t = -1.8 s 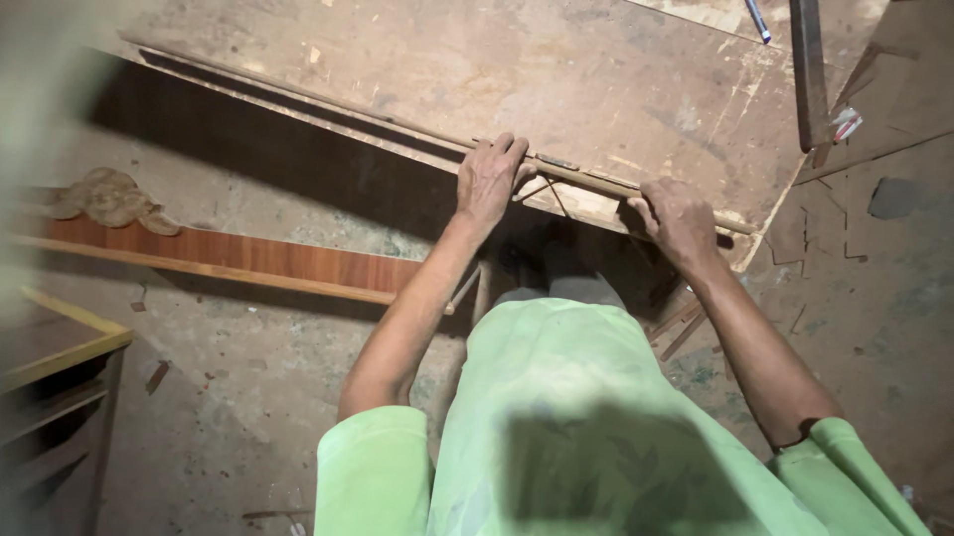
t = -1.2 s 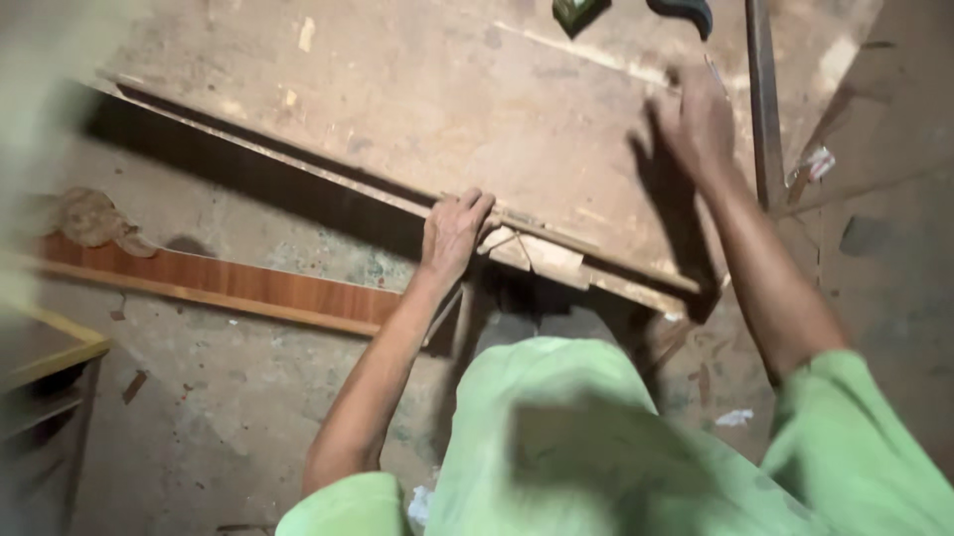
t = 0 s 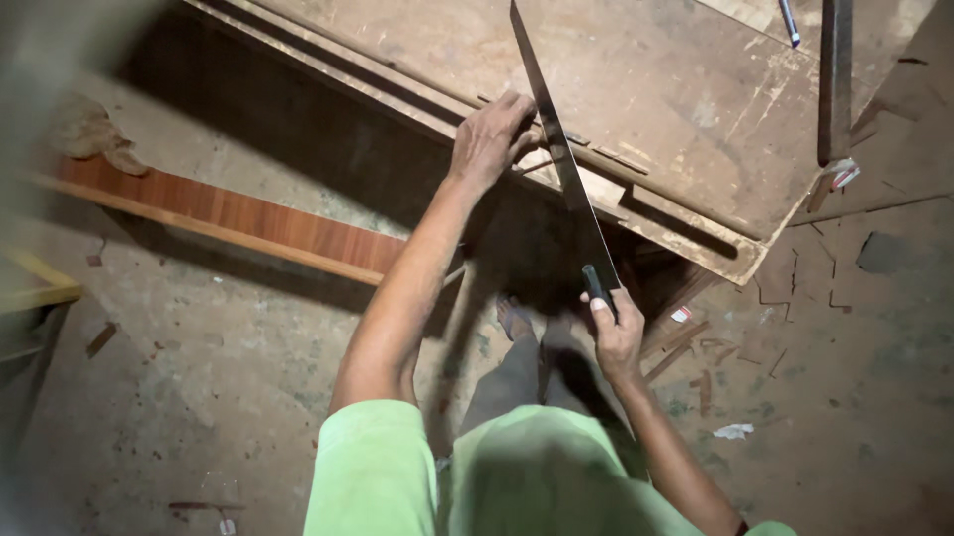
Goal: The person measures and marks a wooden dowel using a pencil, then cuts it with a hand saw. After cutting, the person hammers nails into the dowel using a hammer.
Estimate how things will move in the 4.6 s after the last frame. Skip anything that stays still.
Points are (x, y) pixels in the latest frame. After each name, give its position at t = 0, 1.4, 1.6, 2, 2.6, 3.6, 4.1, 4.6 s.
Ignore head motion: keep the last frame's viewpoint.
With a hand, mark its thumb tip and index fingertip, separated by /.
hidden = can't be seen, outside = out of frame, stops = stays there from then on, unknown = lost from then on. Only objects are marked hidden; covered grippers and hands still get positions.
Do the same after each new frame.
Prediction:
long wooden dowel strip: (410, 71) (400, 62) (398, 61) (396, 61) (402, 63) (379, 58) (409, 85) (378, 70)
hand saw: (568, 171) (558, 154) (575, 201) (554, 147) (563, 179) (588, 245) (558, 249) (595, 234)
left hand: (532, 134)/(530, 111) (523, 122)/(523, 90) (525, 122)/(523, 90) (525, 120)/(523, 86) (517, 118)/(517, 82) (515, 110)/(508, 93) (503, 119)/(504, 104) (509, 80)/(510, 98)
right hand: (600, 298)/(592, 285) (596, 269)/(588, 262) (606, 303)/(597, 292) (594, 266)/(588, 253) (598, 295)/(600, 270) (619, 365)/(622, 330) (601, 371)/(604, 343) (622, 346)/(619, 330)

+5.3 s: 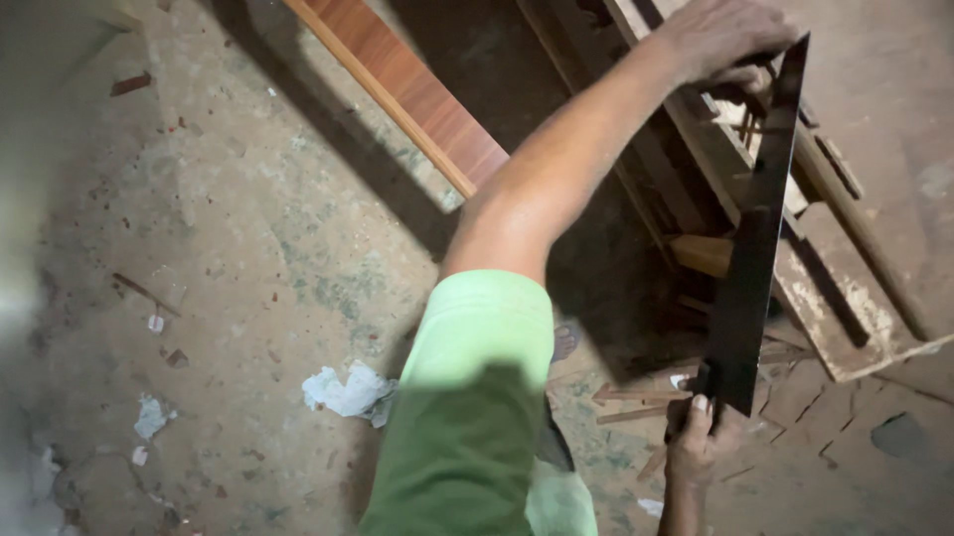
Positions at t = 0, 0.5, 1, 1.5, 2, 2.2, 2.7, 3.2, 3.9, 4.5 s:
long wooden dowel strip: (656, 12) outside outside outside outside outside outside outside outside outside
hand saw: (757, 246) (726, 269) (752, 198) (710, 251) (721, 208) (710, 251) (698, 290) (714, 286) (759, 147) (763, 96)
left hand: (793, 89)/(819, 33) (755, 71)/(780, 53) (741, 92)/(746, 59) (738, 98)/(738, 63) (736, 89)/(739, 56) (738, 93)/(743, 58) (731, 93)/(737, 61) (733, 93)/(740, 57) (732, 86)/(748, 53) (731, 92)/(746, 49)
right hand: (701, 393)/(697, 376) (686, 406)/(675, 412) (715, 332)/(721, 317) (674, 375)/(678, 353) (681, 338)/(697, 317) (670, 381)/(681, 360) (665, 421)/(664, 409) (681, 429)/(679, 417) (722, 288)/(737, 266) (716, 251)/(730, 230)

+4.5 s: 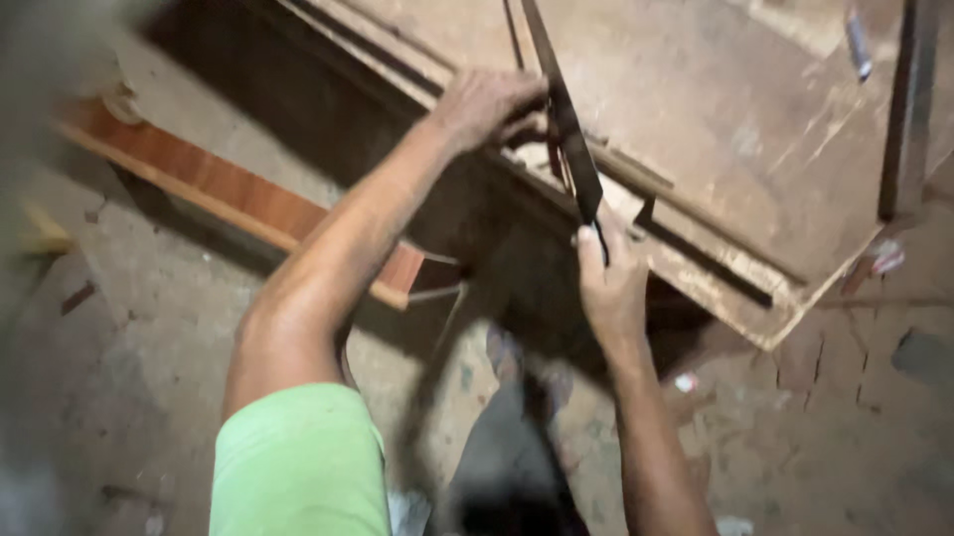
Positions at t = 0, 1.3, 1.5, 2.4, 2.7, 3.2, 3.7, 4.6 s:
long wooden dowel strip: (410, 42) (422, 42) (409, 36) (408, 33) (410, 36) (408, 35) (409, 37) (396, 29)
hand saw: (566, 119) (627, 299) (578, 152) (622, 289) (585, 185) (574, 158) stops
right hand: (595, 265)/(602, 240) (653, 440)/(657, 423) (606, 295)/(619, 268) (655, 439)/(653, 417) (618, 323)/(630, 298) (605, 301)/(614, 274) (598, 286)/(606, 257) (603, 292)/(611, 258)

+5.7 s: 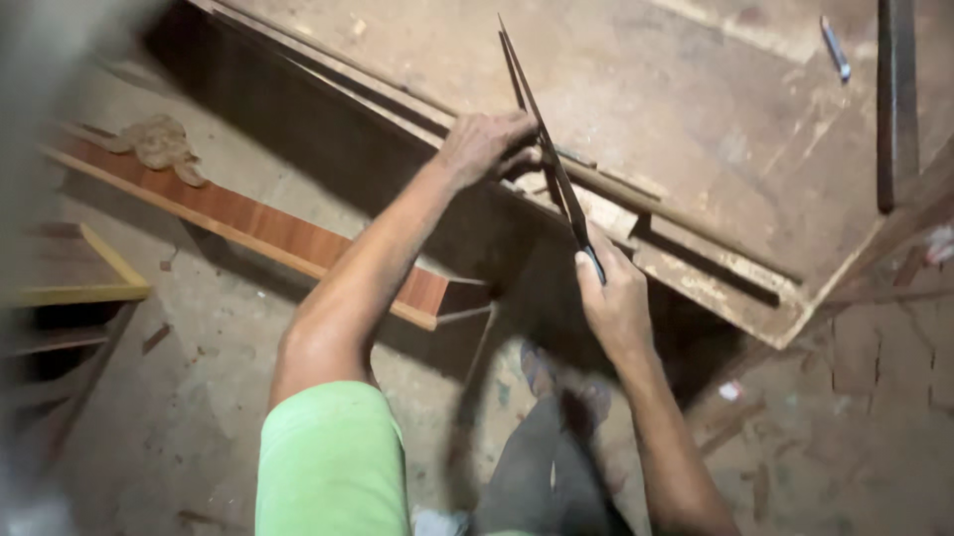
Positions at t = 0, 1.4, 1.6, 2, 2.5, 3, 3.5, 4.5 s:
long wooden dowel strip: (365, 69) (391, 89) (397, 94) (385, 94) (383, 87) (338, 77) (297, 125) (460, 114)
hand saw: (552, 156) (716, 354) (786, 148) (763, 55) outside stops
wooden miter box: (574, 199) (574, 199) (574, 199) (574, 199) (574, 199) (574, 199) (526, 173) (697, 147)
short wooden offcut: hidden (686, 248) (686, 248) (686, 248) (686, 248) (848, 279) hidden hidden
left hand: (535, 151)/(531, 129) (531, 161)/(524, 141) (535, 164)/(528, 142) (541, 189)/(528, 170) (527, 190)/(529, 161) (471, 172)/(481, 128) (443, 173)/(464, 141) (459, 247)/(448, 222)
right hand: (588, 264)/(590, 229) (698, 367)/(712, 320) (761, 277)/(794, 218) unknown

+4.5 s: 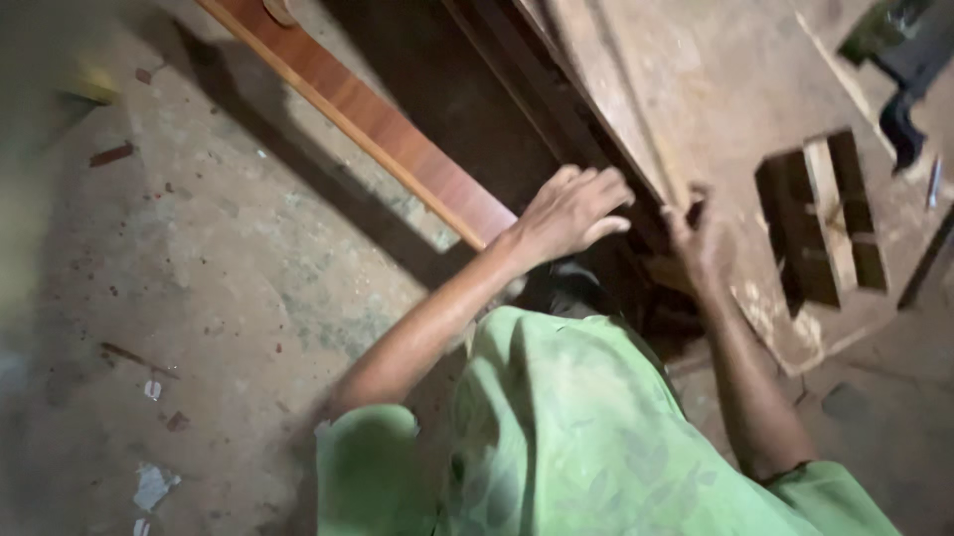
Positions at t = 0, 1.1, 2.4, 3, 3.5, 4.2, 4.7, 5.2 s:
long wooden dowel strip: (638, 97) outside stops
blue pencil: (935, 182) hidden hidden (441, 221) hidden hidden outside outside
left hand: (622, 226)/(621, 201) outside (424, 184)/(411, 168) (353, 438)/(346, 430) (341, 368)/(335, 357) (147, 241)/(152, 237) (12, 23)/(16, 13) outside
right hand: (666, 205)/(690, 184) outside (892, 226)/(901, 208) (483, 238)/(462, 235) (446, 230)/(440, 226) (232, 74)/(234, 72) (152, 25)/(159, 14) outside

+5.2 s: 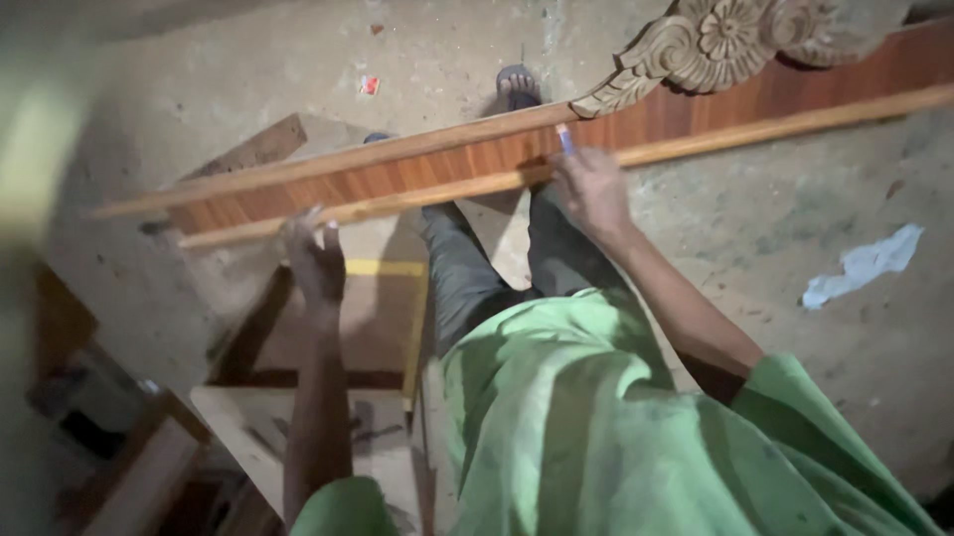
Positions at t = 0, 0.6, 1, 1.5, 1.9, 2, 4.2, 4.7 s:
long wooden dowel strip: (335, 161) (328, 157) (329, 148) (331, 149) (325, 151) (326, 150) (308, 167) (295, 164)
blue pencil: (566, 141) (580, 89) (578, 93) (576, 93) (582, 93) (582, 93) hidden hidden
left hand: (330, 226)/(318, 210) (283, 212)/(260, 193) (283, 217)/(276, 190) (269, 197)/(267, 174) (279, 196)/(268, 170) (280, 193)/(269, 168) (226, 204)/(206, 175) (230, 197)/(228, 171)
right hand: (559, 176)/(557, 158) (569, 137)/(570, 104) (567, 136)/(566, 105) (567, 136)/(565, 106) (570, 137)/(567, 107) (571, 138)/(568, 107) (633, 149)/(631, 128) (591, 113)/(584, 91)

